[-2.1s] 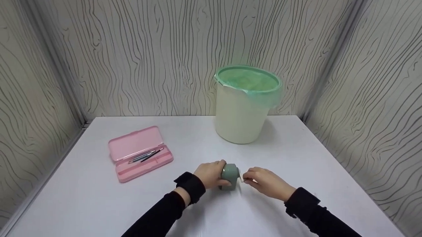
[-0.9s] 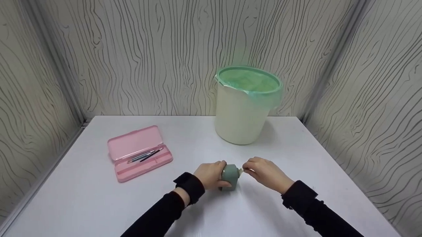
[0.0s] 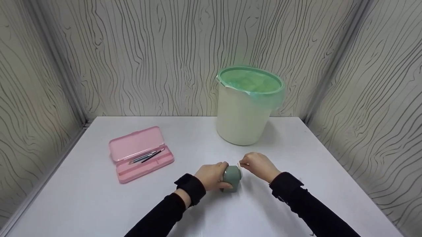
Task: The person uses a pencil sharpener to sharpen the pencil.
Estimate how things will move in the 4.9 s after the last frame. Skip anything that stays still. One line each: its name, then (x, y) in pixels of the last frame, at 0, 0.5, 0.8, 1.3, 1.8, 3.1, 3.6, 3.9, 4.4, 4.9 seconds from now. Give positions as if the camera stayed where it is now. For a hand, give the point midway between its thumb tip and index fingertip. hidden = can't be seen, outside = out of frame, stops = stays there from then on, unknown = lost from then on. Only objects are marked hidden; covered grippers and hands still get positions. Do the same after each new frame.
right hand: (246, 171) (247, 180) (248, 185) (247, 190) (248, 193) (252, 187) (252, 181) (252, 175) (250, 171) (248, 171)

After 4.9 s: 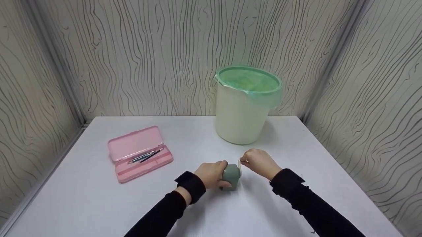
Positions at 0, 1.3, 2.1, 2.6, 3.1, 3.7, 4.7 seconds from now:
right hand: (247, 169) (248, 175) (247, 190) (249, 192) (250, 190) (251, 185) (247, 168)

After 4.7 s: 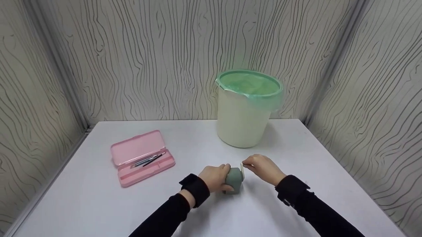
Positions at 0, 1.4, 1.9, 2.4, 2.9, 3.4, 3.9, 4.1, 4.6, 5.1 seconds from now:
right hand: (249, 171) (249, 188) (251, 194) (252, 195) (253, 193) (252, 179) (249, 172) (248, 174) (249, 182) (249, 191)

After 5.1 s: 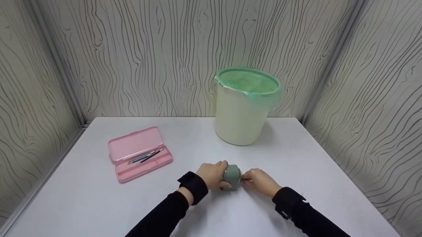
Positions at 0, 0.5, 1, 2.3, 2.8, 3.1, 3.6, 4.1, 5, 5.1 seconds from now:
right hand: (246, 188) (248, 192) (250, 189) (246, 171) (247, 183) (247, 187) (248, 192) (251, 189) (249, 170) (248, 170)

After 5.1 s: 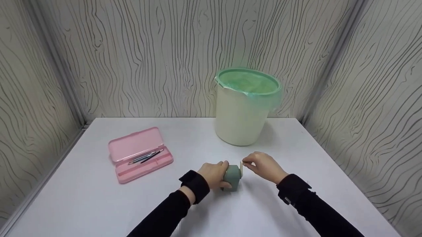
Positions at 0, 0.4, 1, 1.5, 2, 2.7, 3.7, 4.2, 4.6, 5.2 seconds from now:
right hand: (249, 170) (246, 174) (248, 189) (250, 193) (252, 187) (250, 170) (248, 185) (248, 188) (244, 185) (243, 181)

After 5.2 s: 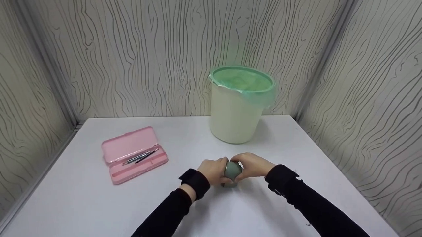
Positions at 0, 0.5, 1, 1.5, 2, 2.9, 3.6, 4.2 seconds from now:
left hand: (233, 178) (235, 179) (223, 178) (212, 179) (210, 179) stops

